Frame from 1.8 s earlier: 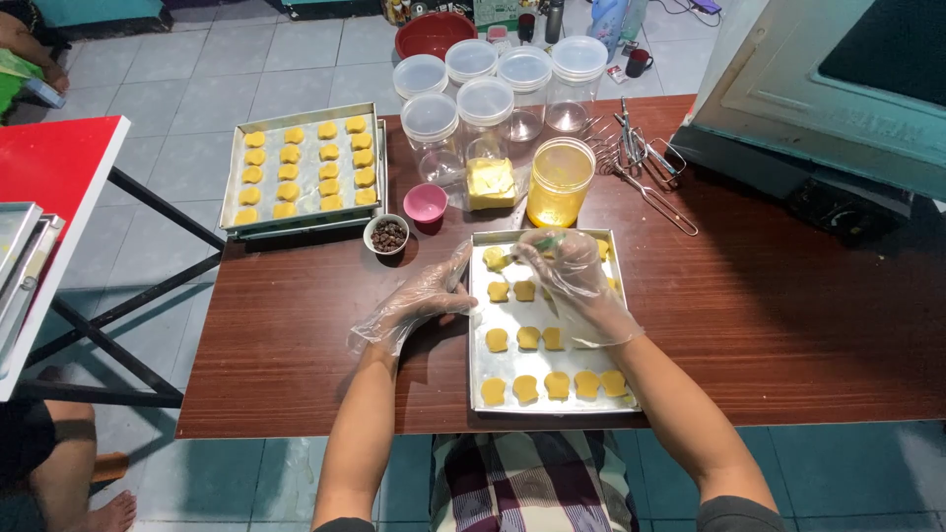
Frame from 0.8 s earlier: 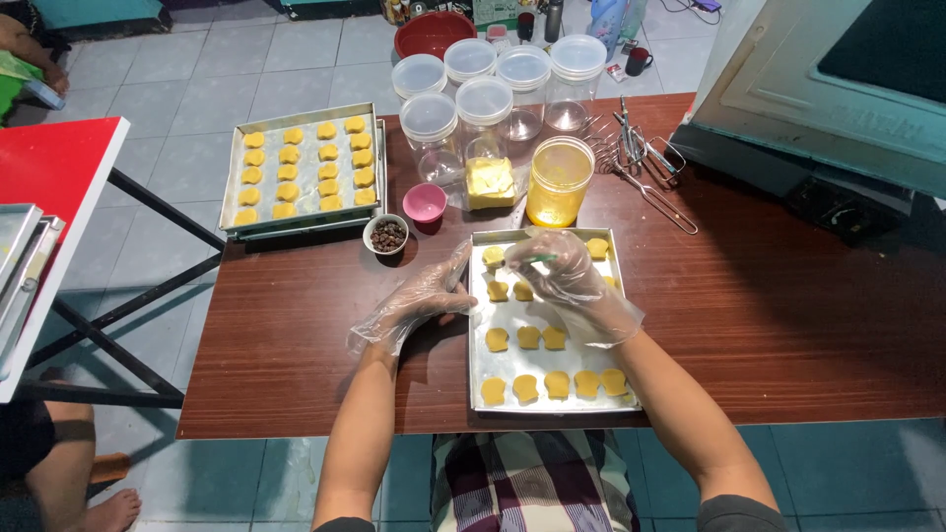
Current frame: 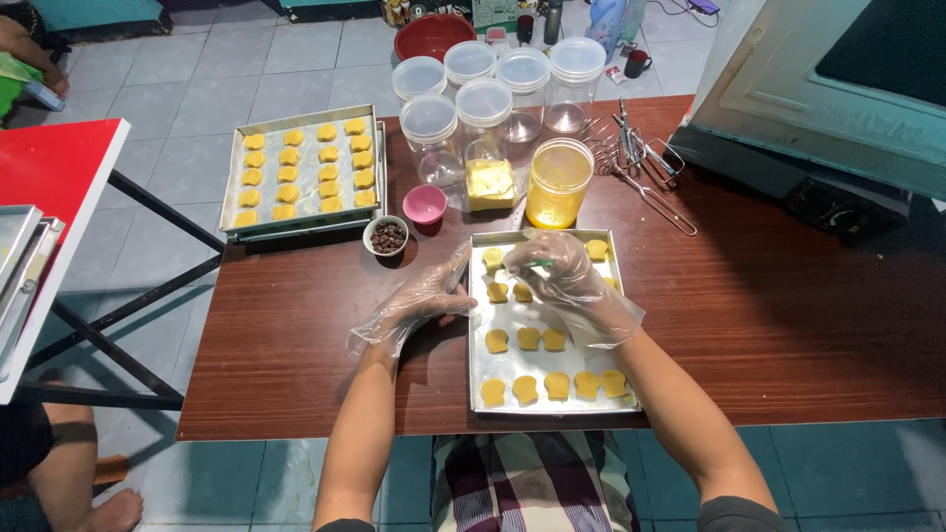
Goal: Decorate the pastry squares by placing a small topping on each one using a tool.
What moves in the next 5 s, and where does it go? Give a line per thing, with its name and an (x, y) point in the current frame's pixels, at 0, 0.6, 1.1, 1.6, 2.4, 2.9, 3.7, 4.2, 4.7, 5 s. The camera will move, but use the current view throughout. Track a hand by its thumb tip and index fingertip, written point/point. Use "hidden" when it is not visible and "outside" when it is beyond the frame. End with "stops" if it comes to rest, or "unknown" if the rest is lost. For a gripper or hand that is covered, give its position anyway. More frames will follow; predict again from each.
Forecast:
right hand: (503, 269)/(505, 268) (513, 238)/(516, 246) (499, 272)/(505, 273) (504, 254)/(504, 253) (506, 261)/(499, 256) (522, 242)/(518, 247) (499, 271)/(499, 270) (523, 238)/(521, 240) (502, 267)/(497, 267) (498, 274)/(500, 272)

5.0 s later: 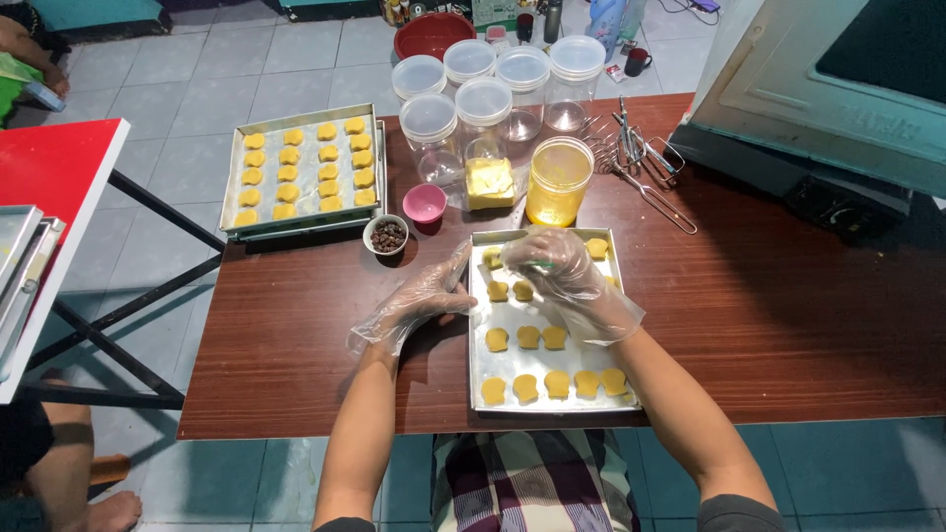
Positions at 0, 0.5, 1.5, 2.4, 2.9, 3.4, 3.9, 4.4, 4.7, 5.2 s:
right hand: (498, 272)/(501, 270) (505, 266)/(505, 266) (503, 258)/(512, 255) (502, 267)/(506, 271) (500, 271)/(505, 270) (515, 239)/(514, 241) (496, 269)/(497, 268) (525, 233)/(527, 235) (503, 269)/(505, 265) (502, 269)/(499, 272)

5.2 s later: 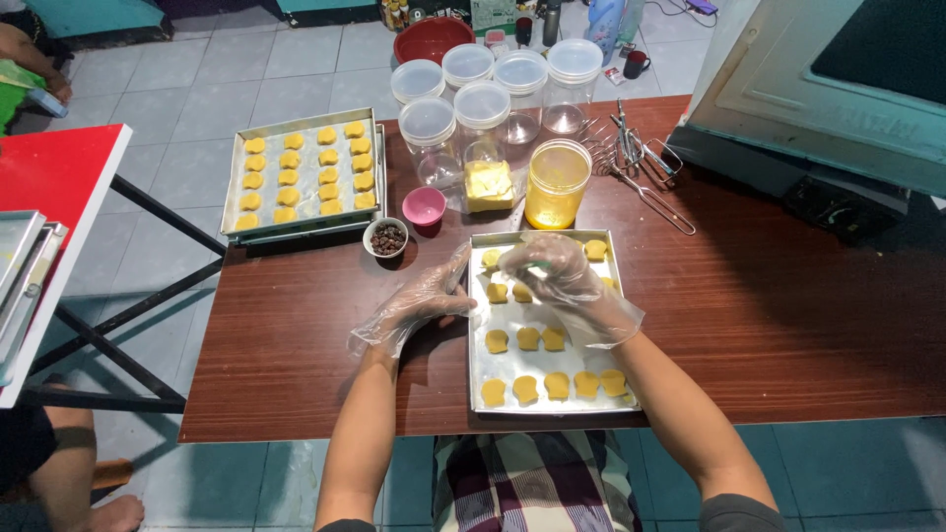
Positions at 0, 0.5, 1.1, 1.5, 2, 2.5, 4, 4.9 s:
right hand: (502, 272)/(500, 275) (508, 250)/(511, 250) (503, 275)/(501, 278) (523, 237)/(523, 239) (499, 272)/(501, 271) (532, 237)/(530, 239) (503, 276)/(511, 272) (502, 270)/(499, 268)

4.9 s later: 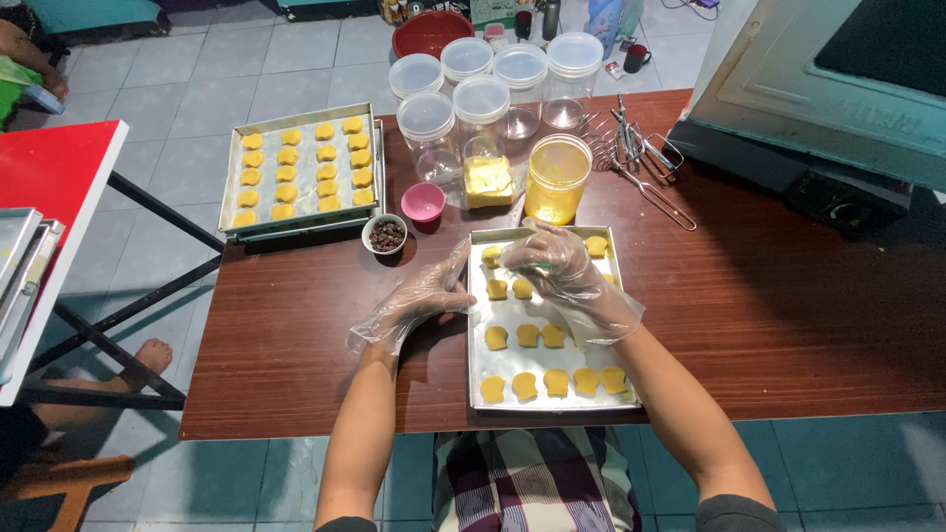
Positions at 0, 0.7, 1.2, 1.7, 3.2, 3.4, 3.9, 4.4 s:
green-handled pastry brush: (531, 262) (531, 264) (533, 262) (542, 242) (532, 251) (534, 251) (569, 247) (576, 169)
left hand: (476, 308)/(472, 246) (474, 306)/(474, 246) (474, 304)/(473, 244) (475, 306)/(476, 246) (471, 311)/(473, 252) (475, 320)/(473, 255) (477, 325)/(473, 263) (483, 319)/(479, 265)
right hand: (502, 265)/(499, 264) (503, 273)/(502, 274) (508, 268)/(511, 269) (522, 230)/(523, 231) (523, 241)/(521, 239) (521, 240)/(521, 241) (579, 241)/(537, 241) (568, 185)/(569, 183)

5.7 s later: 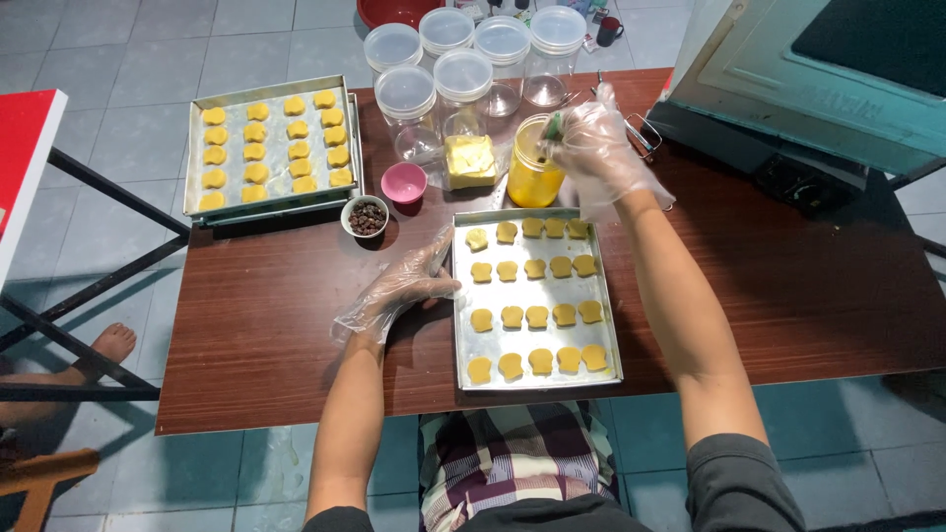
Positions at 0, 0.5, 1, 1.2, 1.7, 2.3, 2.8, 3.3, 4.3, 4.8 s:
green-handled pastry brush: (551, 136) (551, 139) (560, 129) (560, 130) (594, 110) (553, 217) (550, 219) (540, 227) stops
left hand: (462, 283)/(456, 224) (461, 286)/(455, 221) (461, 284)/(457, 224) (460, 287)/(454, 223) (462, 286)/(454, 222) (462, 293)/(450, 230) (460, 304)/(447, 247) (228, 402)/(236, 486) (169, 494)/(196, 511) unknown
right hand: (535, 145)/(543, 160) (539, 146)/(550, 167) (552, 130)/(550, 129) (546, 129)/(543, 131) (614, 91)/(616, 92) (527, 216)/(548, 208) (522, 217)/(538, 211) (526, 230)/(525, 225) (519, 225)/(521, 231) (520, 226)/(525, 222)

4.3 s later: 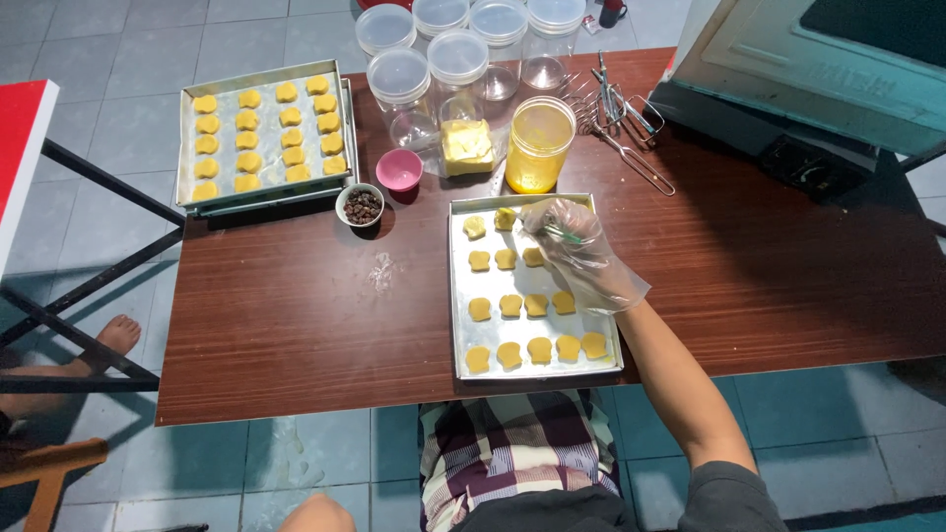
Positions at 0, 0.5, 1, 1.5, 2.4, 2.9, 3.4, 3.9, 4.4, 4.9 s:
green-handled pastry brush: (548, 228) (547, 225) (547, 231) (545, 230) (571, 221) (568, 228) (576, 223) (576, 222) (575, 219) (560, 231)
right hand: (524, 224)/(526, 230) (526, 225)/(531, 221) (532, 239)/(529, 230) (524, 235)/(526, 225) (547, 222)/(548, 227) (541, 231)/(547, 237) (547, 234)/(552, 239) (553, 236)/(556, 234) (551, 228)/(556, 230) (531, 237)/(537, 240)

